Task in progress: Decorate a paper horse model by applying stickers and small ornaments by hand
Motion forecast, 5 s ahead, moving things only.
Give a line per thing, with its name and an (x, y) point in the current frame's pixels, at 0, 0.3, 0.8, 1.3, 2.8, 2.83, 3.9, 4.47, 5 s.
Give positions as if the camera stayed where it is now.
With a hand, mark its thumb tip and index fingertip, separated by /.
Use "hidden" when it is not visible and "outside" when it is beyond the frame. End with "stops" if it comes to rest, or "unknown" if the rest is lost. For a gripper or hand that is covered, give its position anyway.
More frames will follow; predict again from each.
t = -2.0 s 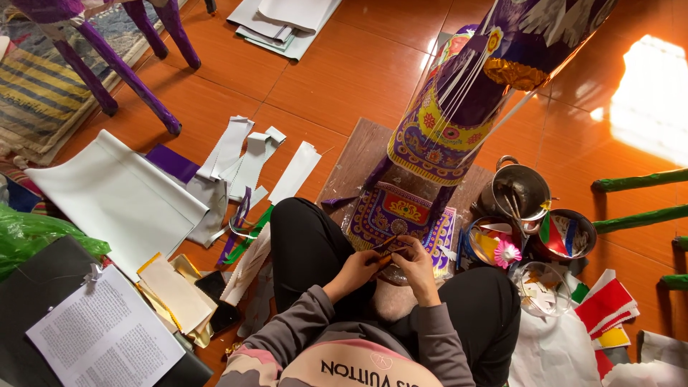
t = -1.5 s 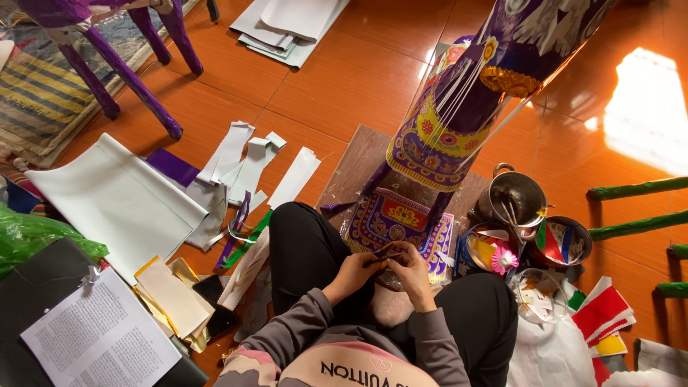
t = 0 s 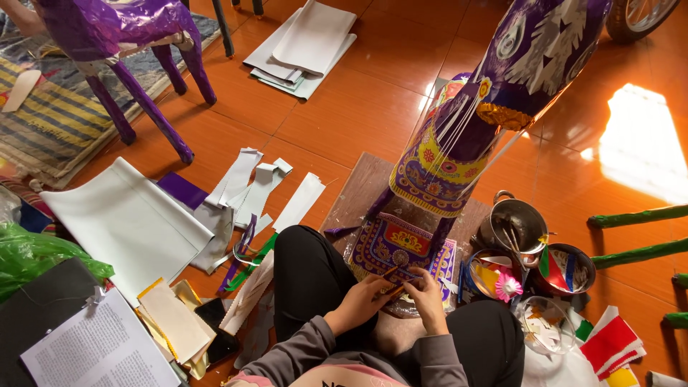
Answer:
purple and gold paper horse ear: (391, 290) (385, 283) (375, 273) (366, 264) (380, 259) (380, 259) hidden (384, 210) (376, 206)
purple and gold paper horse ear: (391, 273) (387, 273) (392, 272) (391, 269) (397, 268) (398, 268) hidden (390, 218) (387, 216)
thin glue stick: (513, 245) (513, 245) (513, 245) (513, 245) (518, 236) (517, 231) (497, 244) (447, 274) (427, 264)
left hand: (389, 296)/(390, 286) (389, 300)/(393, 300) (389, 312)/(398, 302) (366, 286)/(377, 282) (386, 280)/(387, 276) (386, 280)/(387, 277) (386, 272)/(385, 272) (400, 229)/(396, 234) (393, 224)/(397, 229)
right hand: (404, 283)/(407, 270) (400, 284)/(405, 267) (397, 282)/(402, 271) (405, 280)/(412, 275) (523, 250)/(521, 247) (521, 247)/(518, 244) (497, 268)/(497, 262) (456, 294)/(455, 283) (442, 284)/(440, 274)

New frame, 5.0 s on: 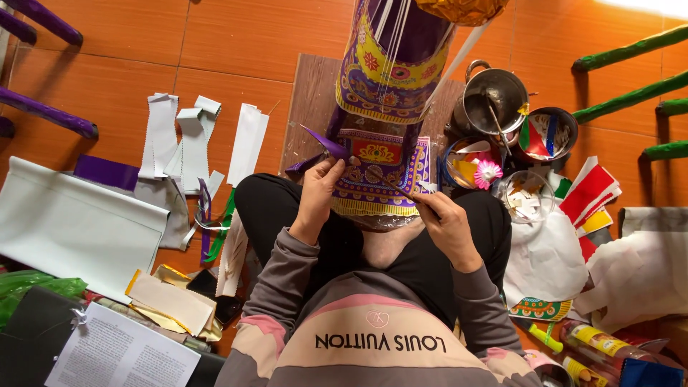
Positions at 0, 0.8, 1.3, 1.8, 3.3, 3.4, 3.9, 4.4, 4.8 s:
purple and gold paper horse ear: (320, 141) (328, 149) (322, 146) (322, 146) outside outside outside outside outside
purple and gold paper horse ear: (337, 149) (342, 157) (340, 157) (342, 157) outside outside outside outside outside
thin glue stick: (396, 187) (396, 188) (397, 192) (406, 196) (515, 144) stops
left hand: (347, 157)/(353, 161) (339, 174)/(338, 185) (337, 176)/(338, 186) (337, 175)/(341, 182) (292, 28)/outside outside outside outside outside
right hand: (415, 206)/(410, 196) (425, 198)/(420, 192) (422, 206)/(416, 199) (419, 206)/(415, 197) outside outside outside outside outside

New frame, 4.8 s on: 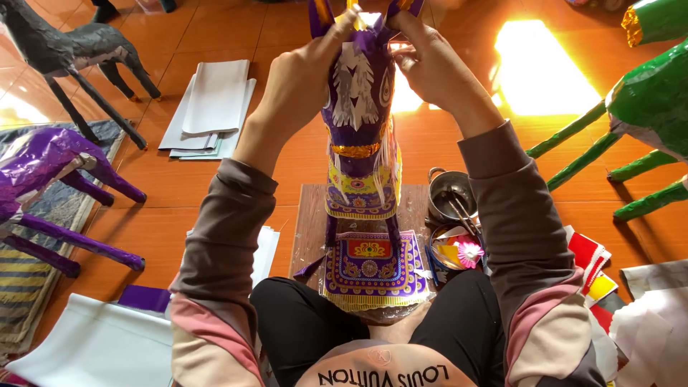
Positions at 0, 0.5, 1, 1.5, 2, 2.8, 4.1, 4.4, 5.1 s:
purple and gold paper horse ear: (321, 15) (318, 15) (307, 3) (314, 9) (313, 10) outside (327, 34) stops
purple and gold paper horse ear: (402, 10) (402, 16) (397, 7) (385, 13) (387, 15) (396, 3) (390, 35) stops
left hand: (318, 66)/(352, 14) (324, 52)/(347, 7) (323, 53)/(347, 8) (326, 58)/(346, 8) (331, 55)/outside (336, 26)/outside (310, 49)/(302, 47) (281, 222)/(283, 221) (271, 289)/(273, 284)
right hand: (400, 53)/(382, 37) (391, 56)/(378, 47) (393, 58)/(382, 56) (392, 58)/(381, 45) (380, 75)/(390, 52) (386, 75)/(390, 54) (435, 134)/(435, 121) (406, 271)/(403, 262) (378, 291)/(378, 285)

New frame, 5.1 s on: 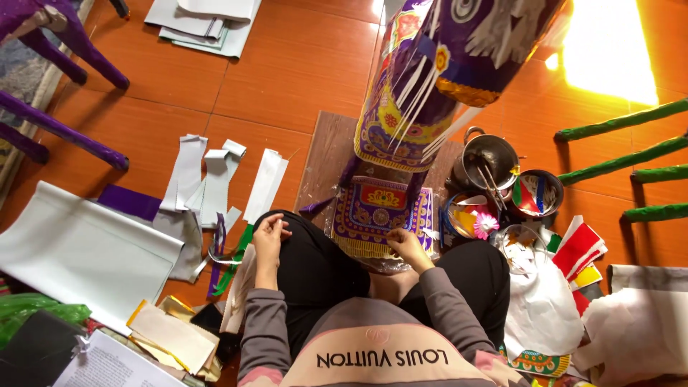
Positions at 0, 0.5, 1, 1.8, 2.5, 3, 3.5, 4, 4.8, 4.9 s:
left hand: (279, 219)/(281, 214) (240, 239)/(237, 235) (399, 139)/(373, 91) (426, 116)/(402, 60) (410, 55)/(413, 26) (435, 40)/(442, 20) (367, 65)/(377, 53) (201, 247)/(199, 242) (294, 226)/(301, 216) (335, 232)/(341, 221)
right hand: (387, 241)/(387, 234) (388, 230)/(386, 227) (445, 151)/(450, 99) (457, 144)/(459, 97) (501, 76)/(500, 46) (499, 79)/(484, 53) (515, 112)/(491, 91) (435, 235)/(436, 240) (469, 232)/(468, 236) (489, 238)/(489, 241)

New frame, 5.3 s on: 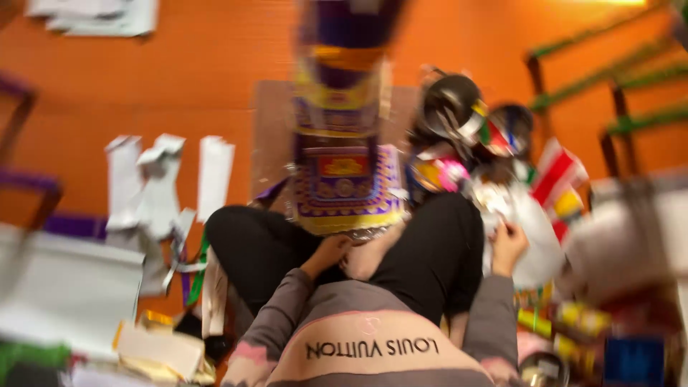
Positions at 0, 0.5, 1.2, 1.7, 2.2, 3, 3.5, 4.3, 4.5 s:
pink paper flower: (451, 174) (451, 174) (403, 200) (365, 220) (359, 219) (357, 222) (356, 230) (351, 244) (351, 244)
pink paper flower: hidden hidden hidden (367, 220) (362, 218) (360, 221) (360, 227) (356, 211) (323, 201)
left hand: (352, 252)/(357, 248) (354, 243)/(357, 242) (359, 241)/(363, 237) (368, 230)/(369, 218) (362, 227)/(359, 224) (354, 232)/(353, 213) (354, 232)/(356, 227) (349, 208)/(350, 207) (318, 205)/(317, 202)
right hand: (503, 222)/(504, 222) (489, 220)/(491, 218) (464, 181)/(464, 183) (364, 223)/(367, 219) (360, 231)/(362, 217) (354, 233)/(352, 230) (351, 235)/(355, 229) (357, 222)/(356, 218) (400, 170)/(396, 162)

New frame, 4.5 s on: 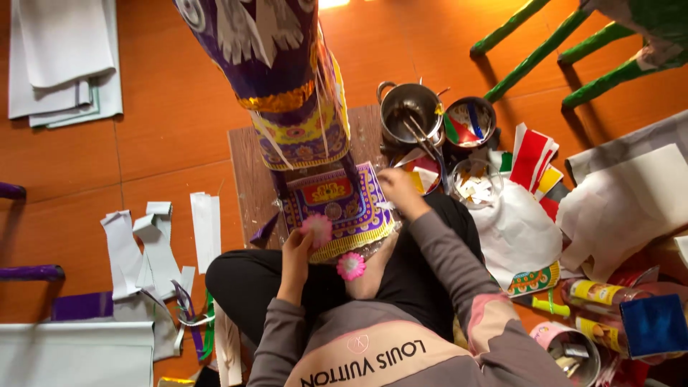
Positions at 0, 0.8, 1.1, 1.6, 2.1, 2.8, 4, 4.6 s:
thin glue stick: (419, 140) (392, 155) (374, 224) (333, 229) (364, 225) (422, 142) hidden hidden
pink paper flower: (316, 229) (302, 212) (305, 200) (296, 206) (296, 209) (296, 205) (322, 235) (302, 177)
left hand: (313, 234)/(311, 232) (301, 221)/(296, 204) (290, 207)/(290, 200) (285, 207)/(289, 202) (283, 209)/(288, 201) (281, 209)/(287, 204) (311, 236)/(315, 196) (289, 193)/(274, 169)
right hand: (383, 185)/(377, 178) (415, 184)/(410, 178) (392, 239)/(384, 233) (364, 250)/(352, 241) (375, 241)/(364, 231) (422, 191)/(416, 184) (319, 233)/(316, 235) (313, 187)/(319, 183)

